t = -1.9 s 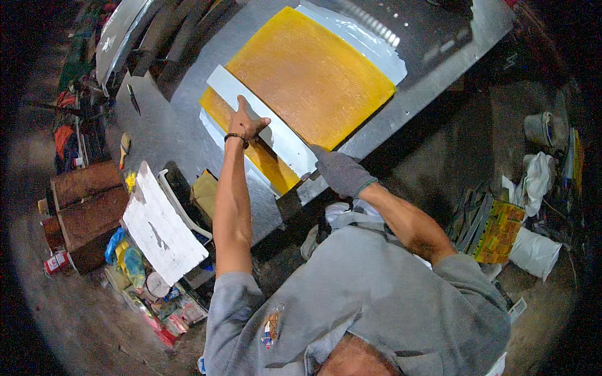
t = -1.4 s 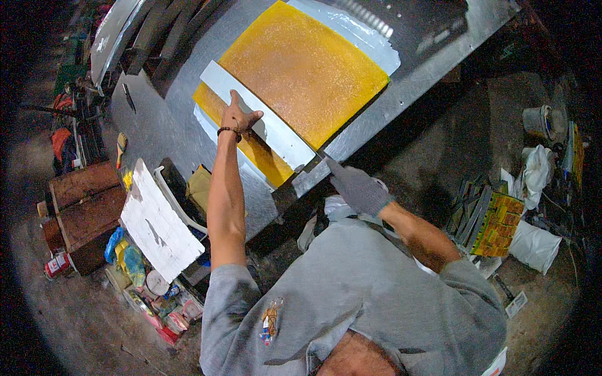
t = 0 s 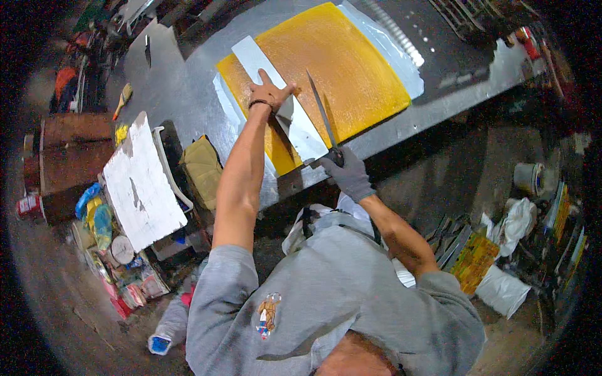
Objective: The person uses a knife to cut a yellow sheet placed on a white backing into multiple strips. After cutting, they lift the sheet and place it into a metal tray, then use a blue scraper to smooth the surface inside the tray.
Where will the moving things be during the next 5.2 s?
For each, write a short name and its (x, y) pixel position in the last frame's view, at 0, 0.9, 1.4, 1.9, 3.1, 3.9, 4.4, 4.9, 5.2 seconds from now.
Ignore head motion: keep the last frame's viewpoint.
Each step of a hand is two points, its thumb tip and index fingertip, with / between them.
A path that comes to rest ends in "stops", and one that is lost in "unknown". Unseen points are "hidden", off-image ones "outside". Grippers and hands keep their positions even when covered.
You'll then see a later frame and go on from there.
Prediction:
long white straightedge: (281, 99) (302, 83) (301, 83) (304, 80) (308, 83) (299, 89) stops
long knife with black handle: (325, 120) (358, 101) (360, 103) (363, 103) (349, 73) (291, 51) (292, 54) (292, 50) (301, 65)
left hand: (295, 90)/(257, 70) (320, 77)/(282, 63) (319, 78)/(283, 61) (325, 78)/(288, 56) (320, 87)/(286, 61) (300, 96)/(282, 68) (303, 100)/(282, 68) (298, 95)/(282, 67) (304, 98)/(279, 68)
right hand: (325, 162)/(333, 156) (347, 143)/(347, 152) (350, 146)/(356, 147) (350, 140)/(355, 142) (357, 110)/(359, 96) (296, 70)/(298, 59) (301, 74)/(304, 65) (302, 76)/(305, 63) (309, 87)/(313, 83)

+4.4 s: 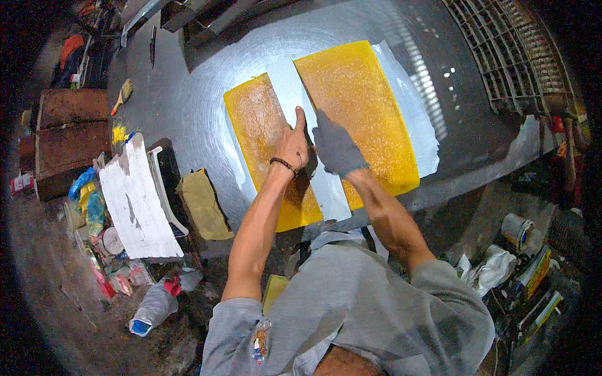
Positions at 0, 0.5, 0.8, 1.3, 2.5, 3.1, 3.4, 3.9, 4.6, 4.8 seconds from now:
long knife with black handle: (310, 101) (311, 96) (318, 120) (322, 129) (345, 190) (349, 210) (351, 213) (350, 217) (359, 181) (349, 164)
left hand: (312, 151)/(296, 109) (308, 143)/(297, 106) (313, 147)/(293, 106) (310, 144)/(292, 102) (310, 140)/(290, 95) (308, 139)/(288, 97) (308, 138)/(287, 96) (305, 133)/(285, 91) (318, 130)/(286, 94) (324, 131)/(288, 98)
right hand: (315, 129)/(321, 114) (317, 132)/(323, 113) (321, 151)/(327, 142) (327, 162)/(330, 149) (346, 220)/(349, 202) (349, 234)/(353, 212) (349, 234)/(354, 212) (350, 241)/(353, 222) (346, 221)/(354, 217) (336, 211)/(343, 208)

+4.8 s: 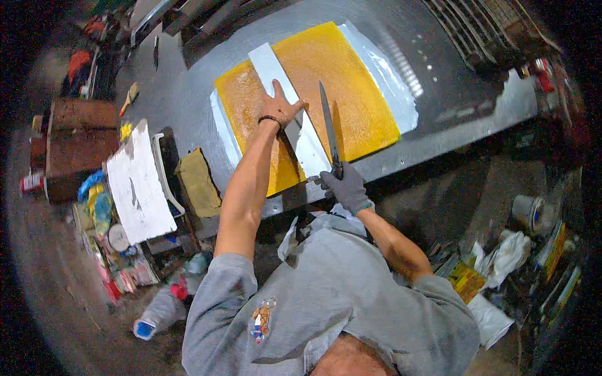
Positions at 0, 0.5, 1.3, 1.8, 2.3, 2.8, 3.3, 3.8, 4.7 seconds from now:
long white straightedge: (293, 109) (307, 100) (319, 95) (321, 93) (322, 93) (324, 93) (320, 99) (315, 100) (314, 103)
long knife with black handle: (330, 130) (351, 126) (370, 121) (370, 121) (373, 127) (374, 116) (325, 64) (302, 51) (311, 65)
left hand: (304, 104)/(272, 81) (320, 97)/(290, 74) (334, 94)/(301, 73) (334, 86)/(305, 71) (328, 85)/(311, 67) (325, 91)/(309, 70) (330, 103)/(302, 74) (326, 108)/(299, 77) (310, 104)/(298, 75)
right hand: (322, 175)/(330, 175) (341, 172)/(346, 173) (359, 163)/(362, 166) (360, 159)/(366, 158) (359, 158)/(363, 159) (369, 156)/(374, 156) (334, 89)/(338, 73) (308, 70)/(311, 59) (314, 83)/(316, 77)

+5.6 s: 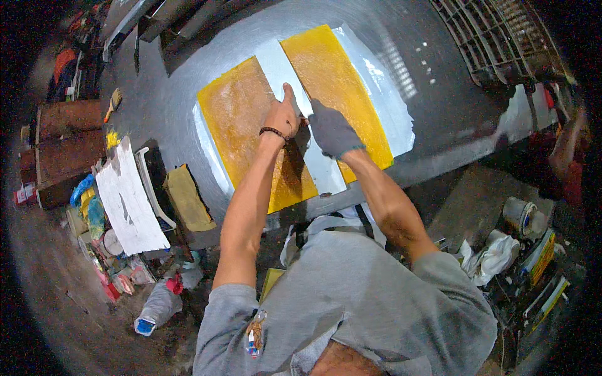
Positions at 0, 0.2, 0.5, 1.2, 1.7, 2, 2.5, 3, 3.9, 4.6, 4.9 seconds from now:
long knife with black handle: (306, 92) (311, 98) (313, 103) (331, 147) (334, 151) (340, 167) (350, 187) (353, 196) (374, 234) (393, 196) (400, 167)
left hand: (303, 118)/(284, 86) (305, 121)/(283, 85) (304, 121)/(282, 84) (299, 119)/(279, 82) (297, 116)/(278, 80) (298, 115)/(278, 78) (300, 117)/(278, 81) (298, 113)/(277, 77) (300, 194)/(303, 184) (231, 253)/(223, 251) (218, 229)/(225, 216)
right hand: (313, 117)/(315, 110) (318, 125)/(320, 117) (319, 132)/(322, 123) (334, 173)/(337, 156) (338, 185)/(340, 168) (345, 197)/(346, 178) (352, 215)/(353, 194) (352, 221)/(355, 198) (377, 265)/(380, 250) (387, 234)/(392, 216) (400, 215)/(407, 196)

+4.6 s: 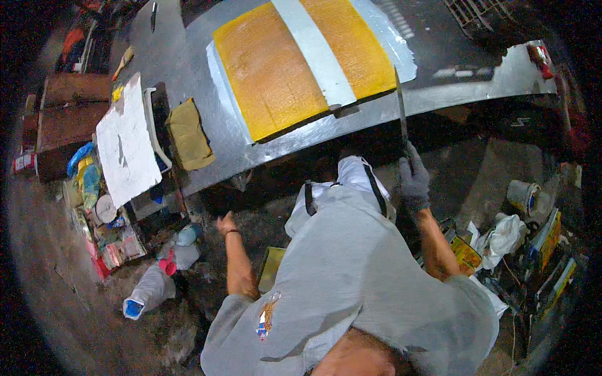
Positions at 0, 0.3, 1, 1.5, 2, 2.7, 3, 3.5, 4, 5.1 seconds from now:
long white straightedge: (316, 49) (316, 49) (312, 46) (323, 37) (333, 36) (337, 36) (343, 36) (341, 34) (339, 34) (332, 41)
long knife with black handle: (403, 120) (406, 91) (343, 73) (375, 64) (391, 61) (395, 60) (404, 58) (403, 60) (402, 62) (336, 9)
left hand: (228, 209)/(220, 208) (216, 178)/(225, 167) (314, 44)/(288, 27) (336, 40)/(307, 16) (351, 37)/(320, 15) (357, 36)/(326, 15) (362, 38)/(330, 15) (343, 32)/(329, 15) (341, 33)/(327, 16) (337, 53)/(317, 21)
right hand: (400, 161)/(404, 145) (413, 138)/(417, 122) (350, 113)/(358, 111) (361, 101)/(366, 106) (376, 100)/(380, 105) (379, 100)/(386, 102) (385, 100)/(394, 102) (383, 97)/(392, 100) (384, 96)/(391, 101) (346, 32)/(351, 24)

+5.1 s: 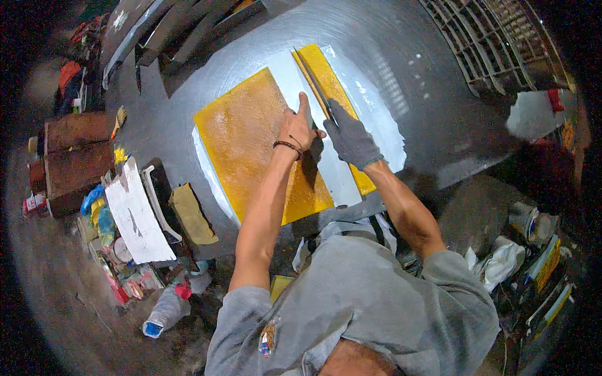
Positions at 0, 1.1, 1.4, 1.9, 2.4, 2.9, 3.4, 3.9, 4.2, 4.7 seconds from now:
long white straightedge: (315, 129) (324, 121) (324, 122) (325, 123) (323, 123) (323, 123) (326, 122) (316, 128) stops
long knife with black handle: (317, 89) (334, 68) (334, 66) (334, 69) (390, 141) (385, 152) (387, 154) (403, 135) (336, 102) (302, 77)
left hand: (322, 138)/(300, 96) (334, 131)/(307, 93) (334, 131)/(307, 94) (335, 133)/(307, 95) (330, 128)/(301, 90) (332, 125)/(301, 88) (335, 123)/(309, 86) (318, 131)/(294, 94) (316, 138)/(292, 99) (314, 140)/(297, 100)
right hand: (328, 123)/(335, 105) (336, 118)/(341, 107) (335, 118)/(341, 108) (336, 119)/(340, 110) (376, 184)/(383, 183) (363, 193)/(371, 193) (364, 194)/(368, 195) (390, 178)/(398, 160) (342, 142)/(350, 122) (314, 130)/(314, 107)

